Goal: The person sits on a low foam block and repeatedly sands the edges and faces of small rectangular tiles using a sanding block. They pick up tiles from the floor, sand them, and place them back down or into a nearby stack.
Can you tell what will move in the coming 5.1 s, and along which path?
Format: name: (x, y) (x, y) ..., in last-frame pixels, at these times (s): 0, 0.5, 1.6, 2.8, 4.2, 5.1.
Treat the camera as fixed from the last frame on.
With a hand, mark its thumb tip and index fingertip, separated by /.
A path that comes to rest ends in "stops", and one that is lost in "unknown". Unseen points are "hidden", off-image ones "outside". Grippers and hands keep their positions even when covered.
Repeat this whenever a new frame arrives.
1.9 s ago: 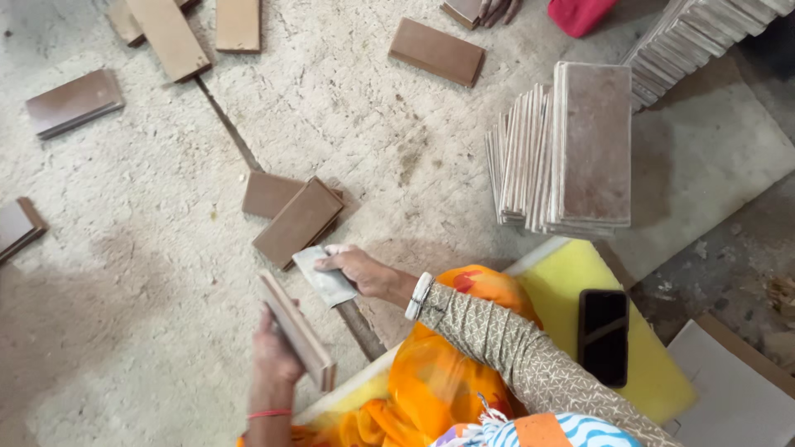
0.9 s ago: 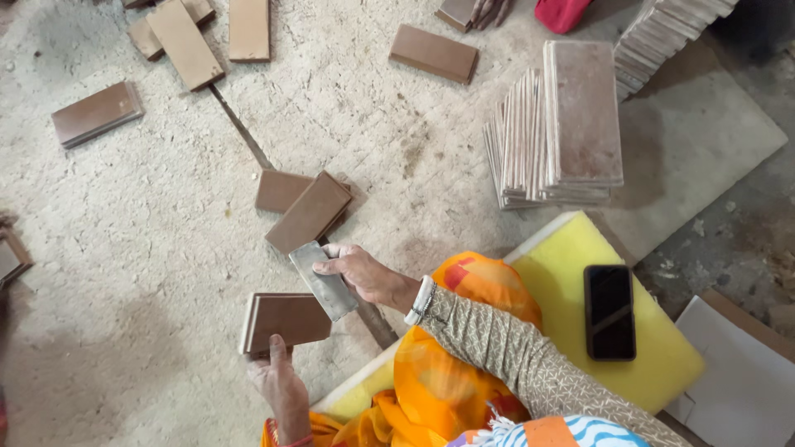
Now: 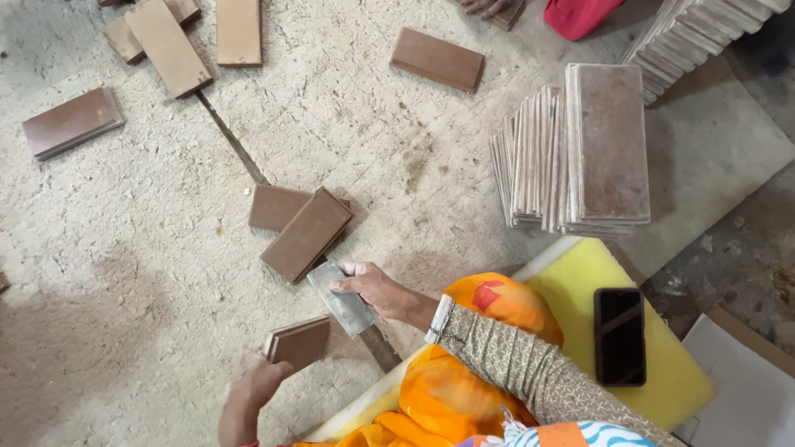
grey sanding block: (342, 298) (391, 226) hidden (340, 307) (302, 335) (295, 331)
small bunch of brown tiles: (298, 344) (314, 321) (332, 336) (315, 343) (325, 326) (328, 318)
left hand: (292, 362)/(284, 352) (318, 339)/(314, 326) (321, 362)/(319, 332) (306, 365)/(299, 336) (318, 336)/(315, 324) (328, 331)/(325, 320)
right hand: (336, 283)/(329, 279) (390, 211)/(398, 211) outside (336, 316)/(333, 313) (308, 343)/(295, 346) (306, 334)/(293, 338)

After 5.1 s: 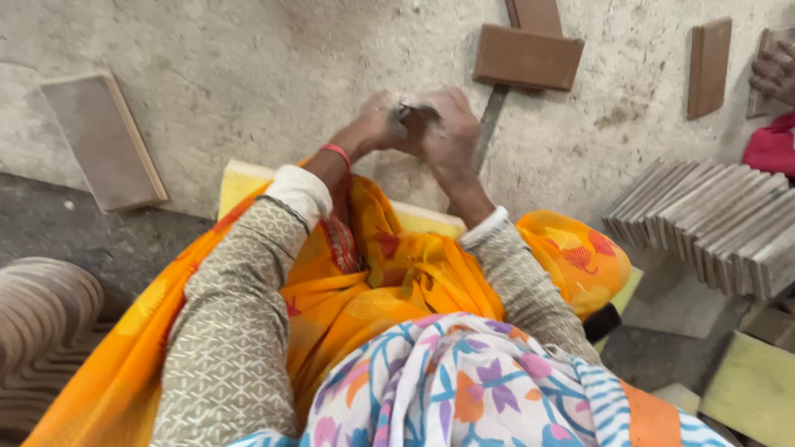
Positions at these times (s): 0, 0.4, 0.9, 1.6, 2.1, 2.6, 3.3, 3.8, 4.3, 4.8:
grey sanding block: (419, 109) (458, 124) (466, 127) (403, 109) (408, 109) (405, 108) (438, 159) (469, 207) (437, 164) (483, 129)
small bunch of brown tiles: (411, 128) (424, 128) (427, 129) (401, 122) (408, 124) (403, 123) (419, 108) (475, 125) (445, 66) (419, 118)
left hand: (401, 136)/(406, 127) (394, 132)/(388, 127) (400, 133)/(398, 124) (400, 127)/(405, 116) (405, 127)/(401, 125) (403, 129)/(403, 122) (383, 73)/(401, 71) (429, 71)/(450, 90) (391, 43)/(411, 43) (372, 118)/(404, 116)
right hand: (433, 122)/(428, 113) (463, 121)/(456, 118) (466, 124)/(464, 120) (423, 119)/(420, 112) (422, 120)/(423, 115) (428, 122)/(420, 114) (443, 154)/(456, 134) (583, 176)/(609, 150) (421, 186)/(450, 166) (480, 140)/(487, 122)

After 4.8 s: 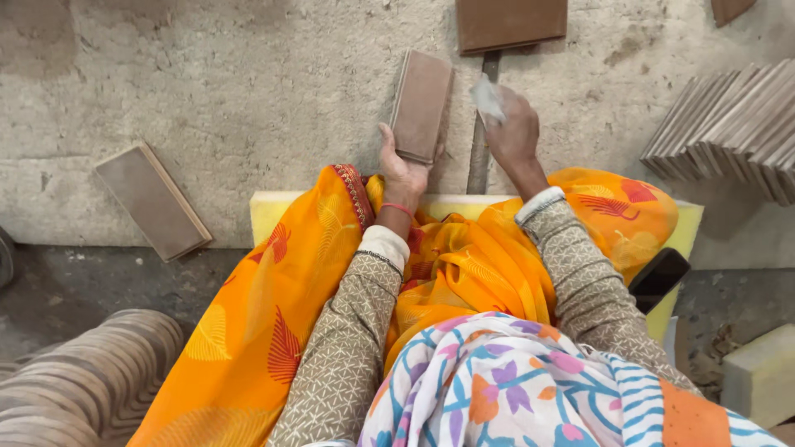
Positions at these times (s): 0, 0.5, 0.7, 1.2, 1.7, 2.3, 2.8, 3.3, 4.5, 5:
grey sanding block: (488, 99) (404, 131) (407, 54) (421, 37) (426, 24) (420, 31) (417, 36) (428, 31) (378, 65) (412, 51)
small bunch of brown tiles: (421, 107) (416, 111) (411, 121) (420, 115) (427, 100) (417, 110) (400, 106) (401, 100) (410, 87) (427, 50)
left hand: (376, 119)/(407, 109) (371, 133)/(395, 120) (373, 139)/(401, 128) (381, 126)/(418, 121) (381, 116)/(399, 121) (369, 109)/(408, 89) (324, 110)/(380, 97) (326, 110)/(364, 109) (340, 74)/(386, 77) (180, 128)/(117, 157)
right hand: (488, 111)/(490, 92) (421, 159)/(407, 131) (395, 98)/(403, 58) (400, 85)/(408, 40) (420, 73)/(426, 32) (410, 78)/(416, 39) (400, 86)/(399, 51) (412, 79)/(417, 39) (386, 114)/(377, 76) (374, 107)/(406, 38)

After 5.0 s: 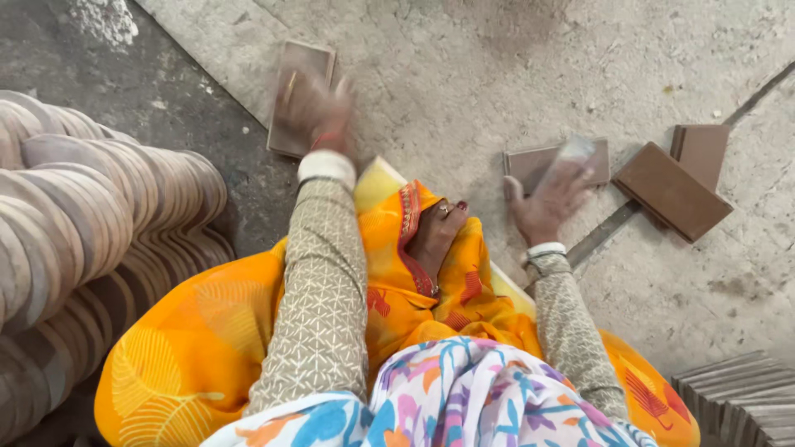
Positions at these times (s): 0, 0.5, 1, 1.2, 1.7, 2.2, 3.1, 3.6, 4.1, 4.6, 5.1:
grey sanding block: (573, 158) (580, 137) (647, 243) (635, 262) (557, 224) (505, 216) (504, 212) (503, 210) (603, 217) (594, 200) (610, 213)
small bunch of brown tiles: (302, 99) (376, 40) (618, 196) (563, 241) (525, 243) (550, 224) (554, 221) (552, 223) (561, 220) (554, 226) (563, 230)
left hand: (359, 67)/(297, 49) (402, 35)/(362, 47) (576, 217)/(587, 180) (520, 252)/(540, 209) (514, 233)/(505, 227) (498, 184)/(518, 209) (502, 177)/(530, 200) (489, 173)/(507, 202) (540, 232)/(534, 220) (526, 227)/(523, 220) (530, 227)/(548, 214)
right hand: (507, 171)/(574, 144) (530, 171)/(559, 137) (645, 259)/(650, 243) (607, 271)/(634, 253) (547, 253)/(562, 221) (483, 244)/(507, 210) (499, 242)/(526, 212) (472, 250)/(502, 214) (595, 229)/(612, 205) (577, 236)/(607, 208) (597, 234)/(611, 220)

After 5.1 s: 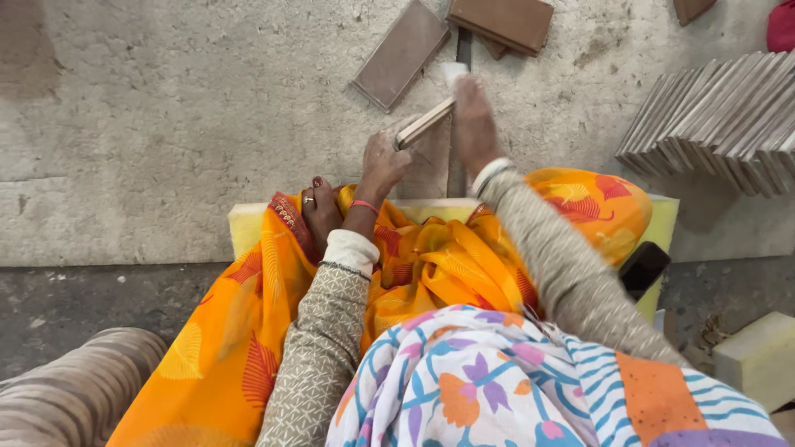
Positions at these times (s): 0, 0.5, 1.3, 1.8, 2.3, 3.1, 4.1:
grey sanding block: (455, 76) (410, 119) (429, 126) (431, 123) (430, 115) (447, 128) (421, 119)
small bunch of brown tiles: (424, 124) (390, 133) (400, 134) (395, 136) (394, 137) (394, 148) (426, 137)
left hand: (409, 142)/(414, 119) (384, 141)/(373, 111) (382, 146)/(377, 118) (380, 143)/(368, 121) (377, 152)/(377, 125) (354, 166)/(351, 148) (430, 128)/(430, 113)
right hand: (460, 100)/(462, 80) (426, 152)/(411, 125) (441, 130)/(433, 120) (438, 126)/(433, 119) (434, 110)/(433, 111) (441, 126)/(443, 123) (447, 115)/(438, 112)

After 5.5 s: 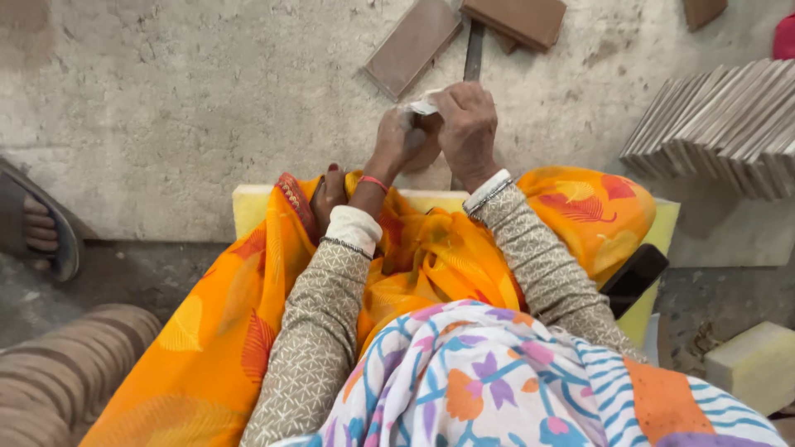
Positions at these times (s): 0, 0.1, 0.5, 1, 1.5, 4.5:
grey sanding block: (425, 106) (457, 88) (463, 94) (463, 106) (481, 113) (463, 116)
small bunch of brown tiles: (425, 134) (434, 123) (438, 116) (429, 126) (432, 129) outside
left hand: (430, 125)/(428, 114) (423, 123)/(423, 103) (426, 129)/(431, 108) (396, 146)/(396, 110) (408, 136)/(402, 116) (368, 123)/(349, 87)
right hand: (457, 107)/(449, 98) (469, 101)/(464, 92) (462, 103)/(457, 93) (478, 109)/(466, 102) (482, 117)/(484, 115) (693, 89)/(765, 49)

